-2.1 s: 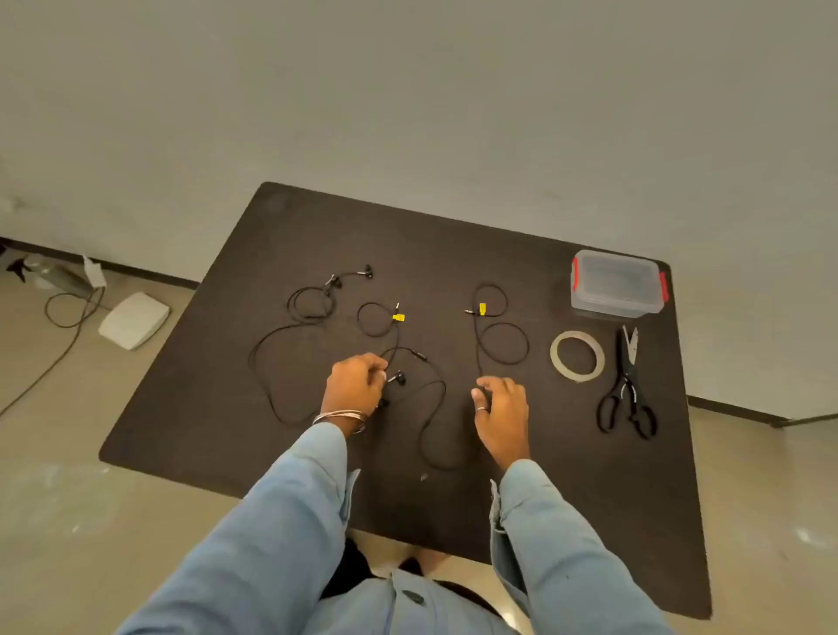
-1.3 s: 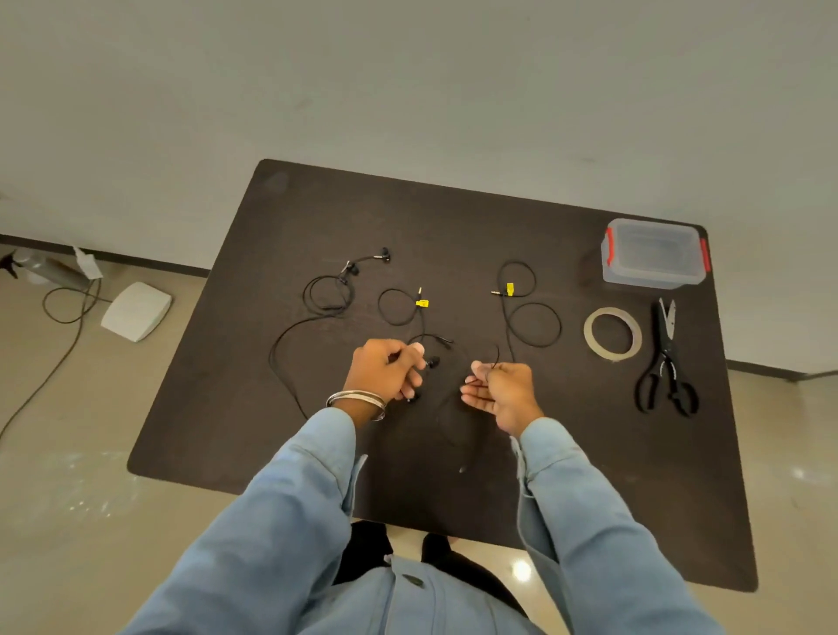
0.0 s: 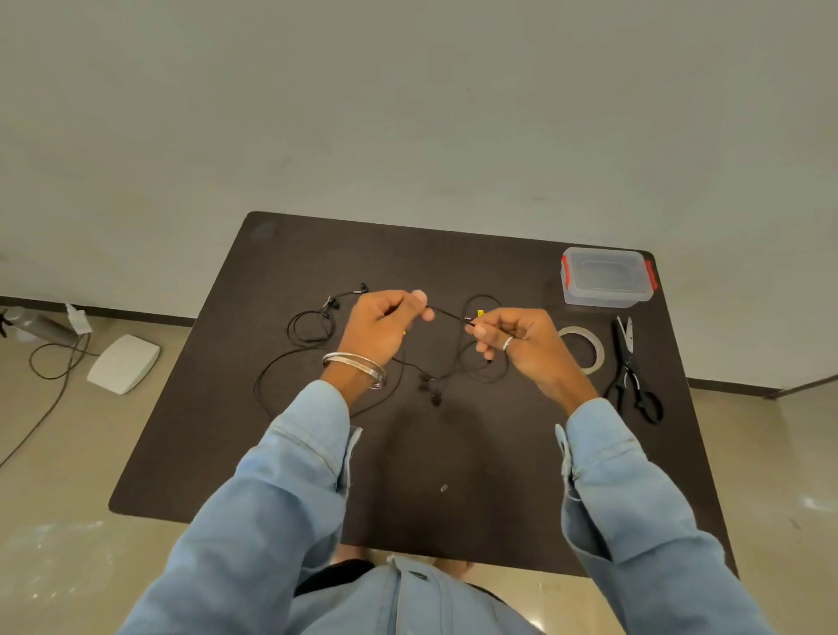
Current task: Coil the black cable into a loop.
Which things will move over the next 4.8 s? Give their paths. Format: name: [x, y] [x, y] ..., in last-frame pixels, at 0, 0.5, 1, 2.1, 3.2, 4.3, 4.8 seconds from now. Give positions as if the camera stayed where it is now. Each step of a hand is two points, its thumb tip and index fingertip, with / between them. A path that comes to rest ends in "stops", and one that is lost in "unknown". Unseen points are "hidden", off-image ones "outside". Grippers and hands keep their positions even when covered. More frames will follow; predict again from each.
black earphone cable with yellow tag: [452, 318] [476, 286] [480, 325] [467, 342] [496, 291] [462, 353] [467, 299]
left hand: [422, 288]/[435, 315] [394, 252]/[408, 280] [417, 258]/[430, 292] [466, 285]/[470, 319] [432, 281]/[447, 306] [422, 286]/[437, 297] [446, 314]/[471, 319]
right hand: [475, 328]/[468, 329] [530, 294]/[523, 287] [538, 367]/[521, 368] [496, 316]/[492, 287] [569, 293]/[546, 293] [525, 330]/[534, 303] [492, 282]/[476, 295]

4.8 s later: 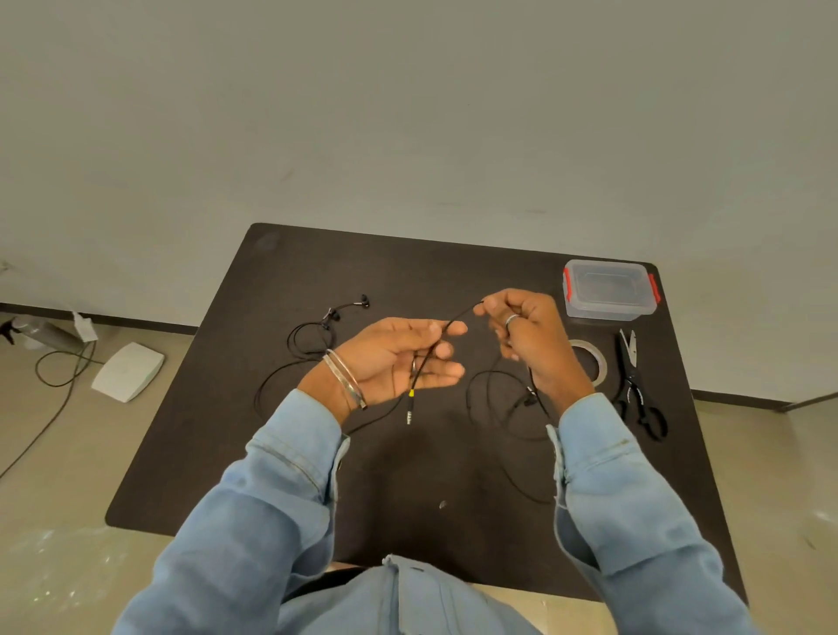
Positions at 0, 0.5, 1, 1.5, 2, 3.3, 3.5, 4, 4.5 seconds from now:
black earphone cable with yellow tag: [465, 314] [465, 317] [466, 310] [458, 338] [431, 390] [462, 375] [434, 356] [449, 371] [446, 357]
left hand: [443, 330]/[468, 336] [436, 350]/[465, 343] [438, 343]/[458, 349] [420, 329]/[447, 322] [409, 366]/[419, 323] [462, 402]/[491, 352] [441, 354]/[443, 308] [450, 385]/[476, 341] [447, 347]/[471, 327]
right hand: [490, 297]/[474, 311] [493, 297]/[476, 311] [497, 290]/[481, 303] [466, 332]/[455, 346] [439, 404]/[423, 401] [473, 321]/[466, 320] [456, 378]/[443, 382] [468, 318]/[465, 323] [468, 312]/[460, 322]

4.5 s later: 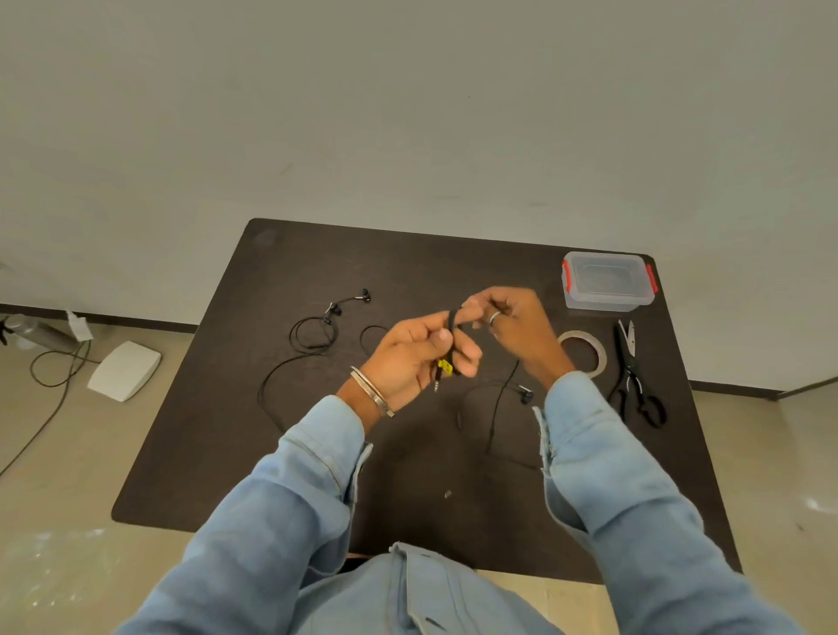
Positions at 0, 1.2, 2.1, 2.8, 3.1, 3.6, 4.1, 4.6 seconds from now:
black earphone cable with yellow tag: [452, 347] [419, 325] [453, 340] [419, 344] [452, 355] [437, 344] [453, 367] [462, 370]
left hand: [454, 337]/[477, 317] [421, 300]/[445, 287] [444, 317]/[475, 328] [422, 328]/[437, 321] [450, 332]/[475, 354] [430, 310]/[431, 334] [445, 343]/[450, 364] [451, 355]/[452, 352]
right hand: [472, 303]/[465, 313] [440, 341]/[431, 357] [464, 302]/[459, 299] [440, 344]/[436, 355] [459, 305]/[450, 305] [449, 316]/[446, 317] [470, 358]/[445, 339] [469, 366]/[459, 354]

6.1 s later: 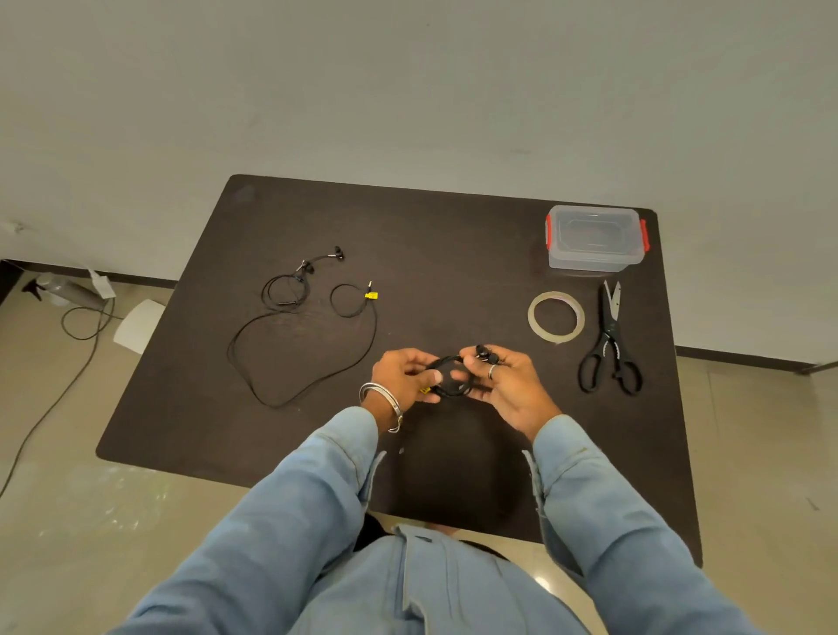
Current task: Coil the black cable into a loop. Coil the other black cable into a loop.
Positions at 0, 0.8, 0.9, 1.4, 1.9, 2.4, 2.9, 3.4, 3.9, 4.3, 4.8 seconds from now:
black earphone cable with yellow tag: [453, 376] [444, 387] [442, 386] [416, 385] stops
black earphone cable with yellow tag: [295, 312] [295, 312] [295, 312] [295, 312] [311, 316] [305, 307] [303, 295] [337, 295] [297, 252] [342, 283] [346, 285]
left hand: [436, 379]/[437, 367] [430, 373]/[424, 367] [431, 373]/[422, 365] [326, 361]/[333, 356] [264, 358]/[270, 354] [263, 315]/[269, 318] [236, 277]/[226, 266] [303, 267]/[320, 281] [96, 209]/[89, 213] [183, 263]/[188, 278] [281, 261]/[292, 262]
right hand: [464, 363]/[460, 354] [478, 397]/[464, 391] [462, 381]/[464, 378] [457, 341]/[446, 337] [342, 376]/[335, 374] [299, 327]/[299, 324] [338, 279]/[335, 269] [340, 239]/[327, 227] [402, 289]/[388, 292] [384, 245]/[376, 242] [295, 258]/[296, 245]

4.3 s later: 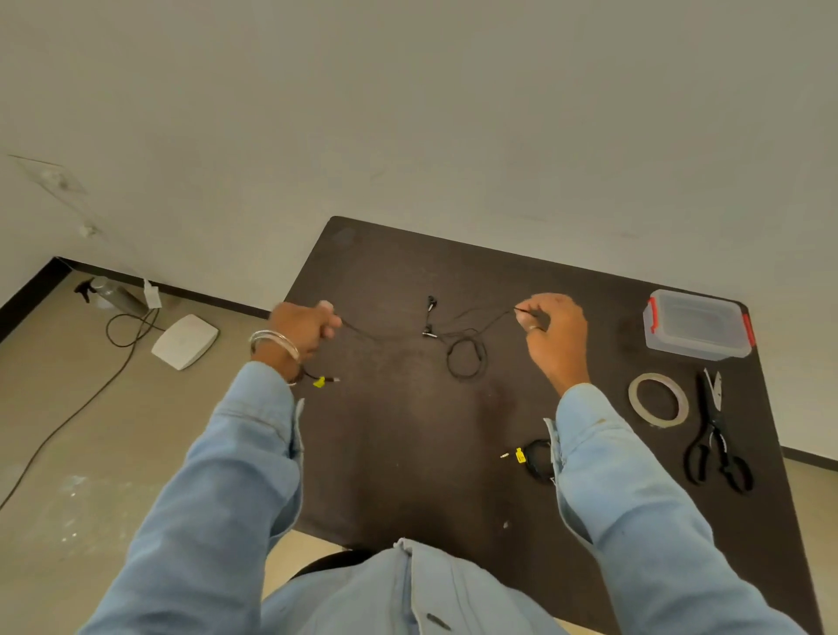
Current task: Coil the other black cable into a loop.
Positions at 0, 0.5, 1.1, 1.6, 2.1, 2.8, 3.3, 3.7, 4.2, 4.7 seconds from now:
black earphone cable with yellow tag: [439, 336] [446, 339] [403, 283] [427, 260] [420, 326] [406, 327] [452, 302] [452, 296] [479, 340] [445, 306]
left hand: [331, 309]/[335, 324] [436, 321]/[440, 322] [292, 264]/[309, 265] [312, 271]/[327, 274] [400, 312]/[408, 316] [384, 312]/[396, 267] [401, 337]/[415, 342] [409, 339]/[422, 343] [391, 314]/[404, 297] [411, 341]/[429, 322]
right hand: [526, 316]/[518, 312] [450, 320]/[450, 308] [509, 307]/[499, 300] [561, 267]/[556, 262] [421, 346]/[418, 319] [393, 345]/[400, 296] [458, 297]/[449, 310] [460, 297]/[455, 321] [409, 363]/[401, 355] [448, 311]/[435, 307]

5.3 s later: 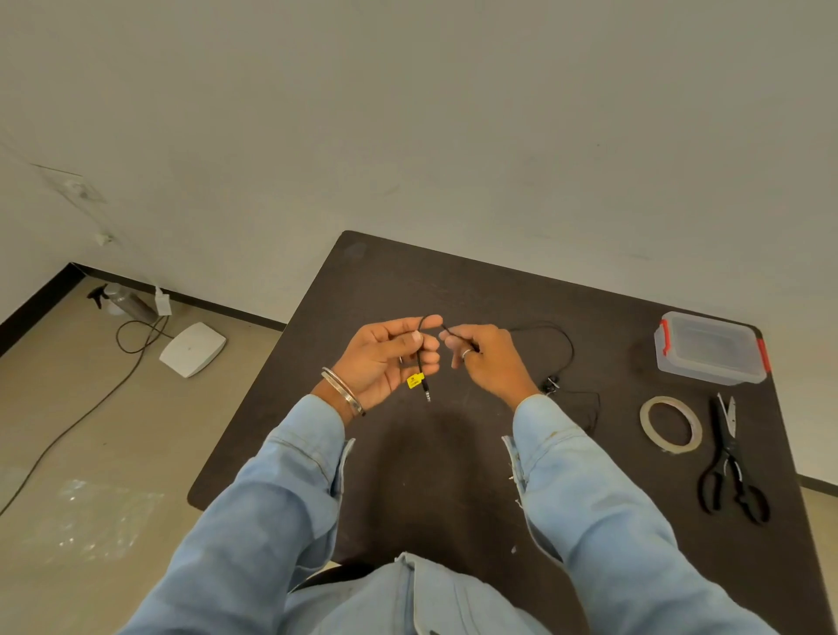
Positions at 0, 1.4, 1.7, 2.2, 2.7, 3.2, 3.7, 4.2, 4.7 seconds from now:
black earphone cable with yellow tag: [452, 334] [440, 355] [453, 355] [417, 360] [452, 363] [433, 360] [400, 350] [403, 355] [392, 352]
left hand: [423, 340]/[439, 324] [439, 373]/[442, 330] [461, 384]/[474, 341] [418, 357]/[413, 312] [452, 387]/[471, 346] [437, 378]/[454, 339] [397, 351]/[389, 319] [407, 360]/[411, 328] [391, 339]/[396, 326]
right hand: [450, 336]/[440, 337] [446, 343]/[444, 349] [453, 318]/[457, 317] [444, 392]/[432, 393] [458, 320]/[457, 320] [456, 318]/[455, 314] [433, 383]/[425, 389] [438, 364]/[426, 370] [452, 379]/[433, 381]

